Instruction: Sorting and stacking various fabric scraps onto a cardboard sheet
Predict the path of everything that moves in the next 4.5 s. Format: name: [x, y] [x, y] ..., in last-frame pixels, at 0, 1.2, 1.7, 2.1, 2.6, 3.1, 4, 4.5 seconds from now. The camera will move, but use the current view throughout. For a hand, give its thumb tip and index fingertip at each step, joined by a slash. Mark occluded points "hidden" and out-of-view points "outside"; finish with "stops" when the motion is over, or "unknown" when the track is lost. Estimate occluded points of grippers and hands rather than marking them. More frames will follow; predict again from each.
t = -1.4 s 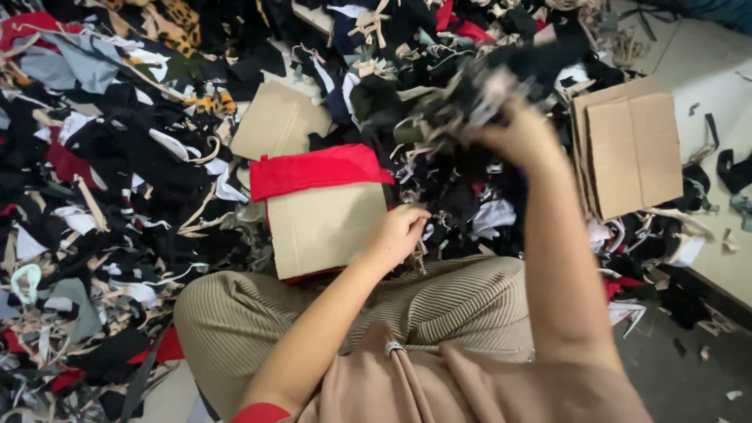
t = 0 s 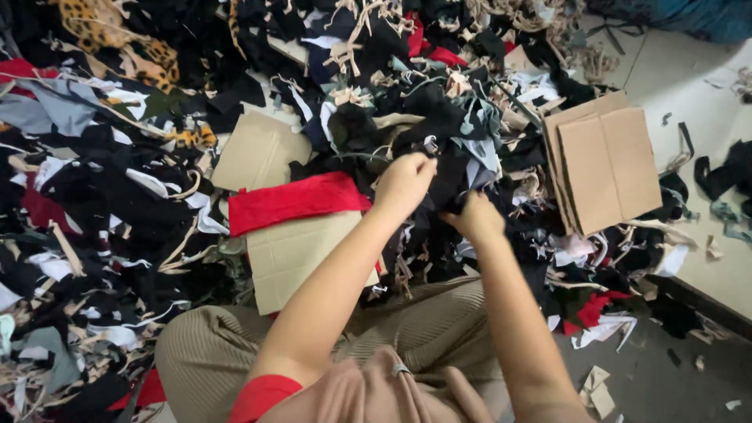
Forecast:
large black fabric piece: [449, 188] [523, 167] [482, 201] [488, 221] [467, 210] [464, 214] [424, 221] [384, 255]
left hand: [437, 160]/[434, 172] [496, 158]/[481, 182] [478, 185]/[473, 178] [446, 146]/[432, 171] [458, 157]/[447, 150] [474, 179]/[490, 135] [432, 186]/[454, 161] [388, 244]/[402, 154]
right hand: [444, 219]/[468, 200] [598, 124]/[594, 117] [525, 192]/[520, 181] [528, 178]/[537, 156] [518, 205]/[512, 173] [474, 199]/[479, 175] [480, 182]/[445, 173] [410, 217]/[409, 207]

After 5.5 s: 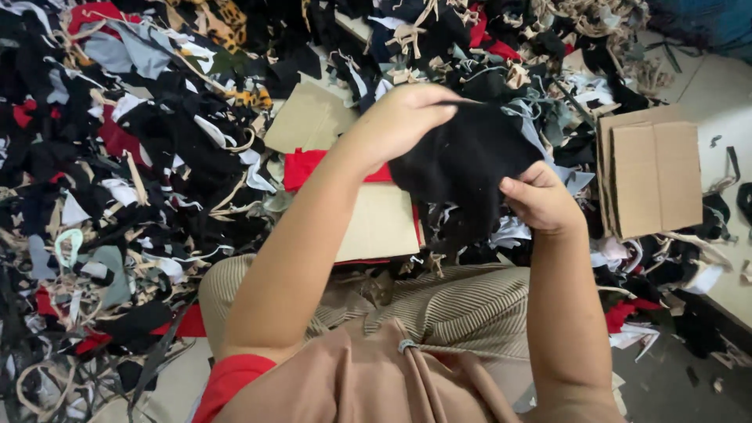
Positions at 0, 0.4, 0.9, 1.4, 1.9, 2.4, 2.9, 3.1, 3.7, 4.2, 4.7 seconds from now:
large black fabric piece: [468, 159] [354, 212] [350, 210] [349, 203] [350, 205] [341, 202] [354, 204] [356, 203] [349, 197] stops
left hand: [449, 110]/[467, 107] [326, 188]/[308, 184] [298, 194]/[300, 195] [297, 199]/[294, 195] [395, 233]/[391, 197] [388, 205]/[386, 194] [366, 191]/[360, 172] [355, 191]/[348, 174] [359, 212]/[341, 183] [366, 202]/[355, 171] [505, 244]/[512, 228]
right hand: [502, 183]/[517, 200] [389, 192]/[388, 186] [383, 196]/[385, 191] [385, 188]/[386, 181] [436, 224]/[440, 211] [417, 187]/[415, 180] [419, 189]/[429, 181] [418, 190]/[430, 180] [353, 217]/[359, 184] [364, 202]/[359, 174] [550, 230]/[553, 223]

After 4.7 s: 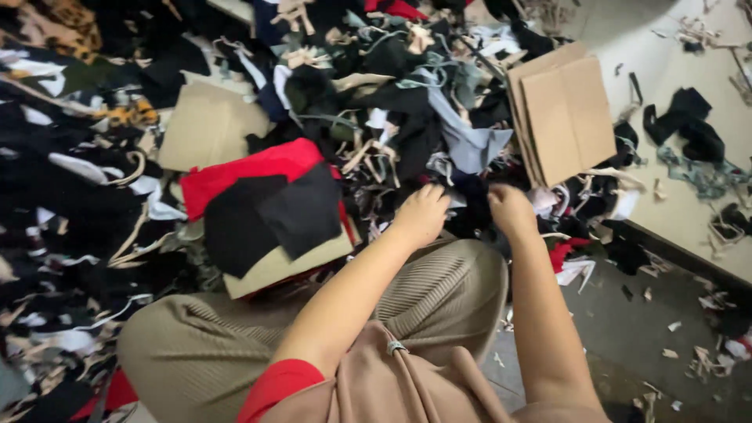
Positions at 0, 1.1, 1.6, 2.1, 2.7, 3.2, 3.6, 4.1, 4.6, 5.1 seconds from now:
crumpled bunch of black fabric: [472, 202] [446, 130] [429, 113] stops
long black fabric strip: hidden hidden hidden [441, 209] [431, 208] [342, 234] [277, 237] [254, 234] [277, 249] [276, 261]
left hand: [444, 219]/[448, 202] [406, 97]/[396, 94] [409, 149]/[412, 136] [410, 189]/[415, 186] [417, 195]/[413, 185] [332, 224]/[336, 203] [246, 242]/[237, 229] [211, 227]/[217, 221] [246, 268]/[244, 252] [247, 282]/[244, 263]
right hand: [485, 194]/[487, 186] [498, 88]/[505, 69] [448, 191]/[470, 195] [451, 196]/[459, 186] [460, 183]/[469, 167] [402, 204]/[399, 191] [335, 207]/[339, 200] [343, 185]/[332, 186] [354, 238]/[352, 224] [356, 246]/[354, 236]

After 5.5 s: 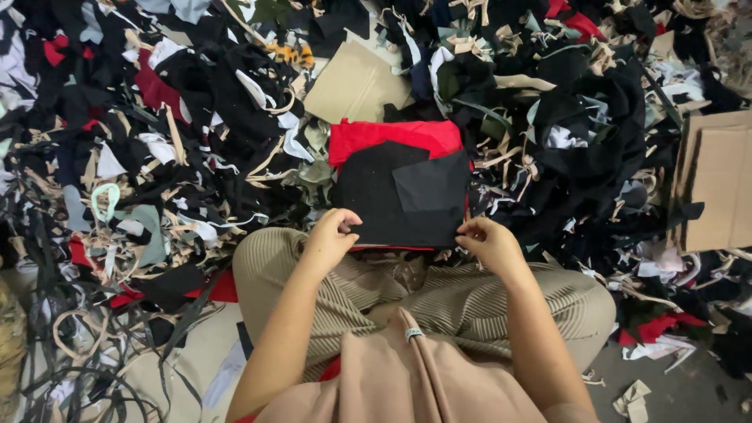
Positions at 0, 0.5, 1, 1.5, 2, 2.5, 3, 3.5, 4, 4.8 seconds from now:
small black fabric piece: hidden hidden hidden [517, 237] [582, 236] [544, 236] [547, 239] [452, 162] [441, 184] [401, 181]
left hand: [355, 239]/[357, 224] [415, 226]/[410, 193] [410, 231]/[400, 195] [502, 256]/[509, 235] [545, 243]/[544, 209] [536, 227]/[537, 218] [543, 230]/[538, 223] [401, 157]/[402, 160] [415, 172]/[433, 189] [357, 185]/[351, 176]
right hand: [459, 243]/[460, 233] [429, 218]/[433, 189] [443, 222]/[451, 191] [519, 228]/[538, 236] [614, 216]/[614, 218] [583, 255]/[596, 227] [579, 230]/[575, 217] [504, 166]/[496, 152] [504, 150]/[468, 148] [439, 199]/[438, 159]

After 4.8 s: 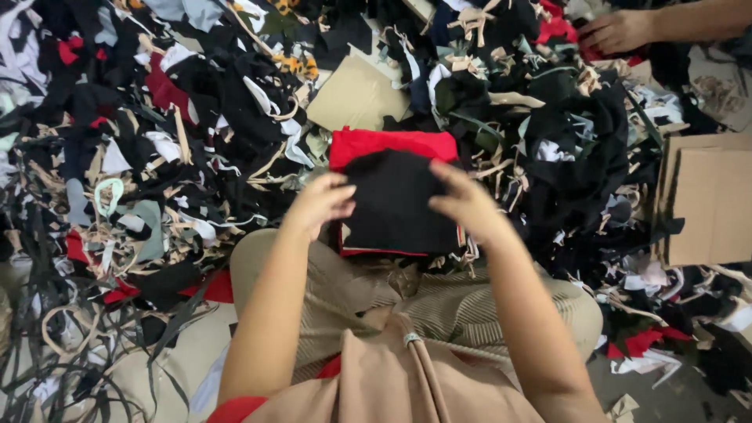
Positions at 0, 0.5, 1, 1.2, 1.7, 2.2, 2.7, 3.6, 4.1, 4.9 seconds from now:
crumpled bunch of black fabric: [583, 150] [583, 150] [583, 150] [583, 150] [583, 150] [583, 150] [562, 201] hidden hidden hidden
small black fabric piece: [397, 188] [392, 197] [398, 189] [410, 180] [391, 174] [408, 176] stops
beige fabric scrap: hidden hidden hidden hidden hidden hidden hidden [550, 185] [492, 198] [439, 215]
left hand: [355, 189]/[348, 182] [335, 236]/[334, 235] [374, 193]/[370, 191] [394, 193]/[390, 192] [410, 221]/[411, 204] [399, 207]/[393, 174] [403, 206]/[391, 174] [547, 208]/[538, 148] [470, 178]/[476, 175] [440, 234]/[433, 207]
right hand: [433, 206]/[433, 167] [432, 213]/[417, 183] [423, 203]/[428, 185] [422, 169]/[423, 163] [402, 144]/[398, 135] [396, 199]/[407, 164] [538, 234]/[539, 232] [544, 187]/[548, 175] [490, 188]/[489, 181] [440, 207]/[446, 194]

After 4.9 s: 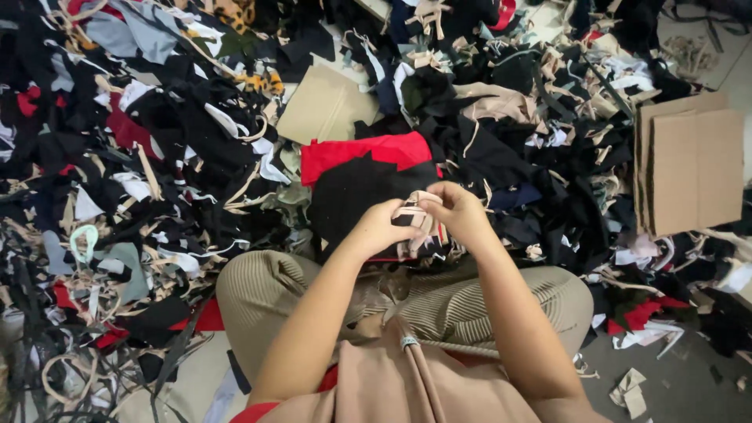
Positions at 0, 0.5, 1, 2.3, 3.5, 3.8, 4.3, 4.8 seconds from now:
navy fabric scrap: [515, 197] [515, 197] [515, 197] [515, 203] [522, 184] [516, 189] [532, 189] [506, 181]
thin white fabric strip: hidden [471, 198] [471, 198] [471, 198] [524, 160] [506, 175] [519, 175] [490, 153]
left hand: [423, 236]/[414, 208] [399, 213]/[391, 201] [389, 216]/[387, 199] [468, 217]/[480, 210] [528, 187]/[518, 160] [495, 169]/[500, 162] [501, 180]/[498, 161] [472, 182]/[483, 171]
right hand: [420, 207]/[425, 193] [421, 224]/[432, 208] [418, 228]/[425, 221] [504, 232]/[514, 209] [536, 168]/[530, 153] [526, 211]/[526, 190] [564, 172]/[575, 165] [486, 209]/[486, 211]

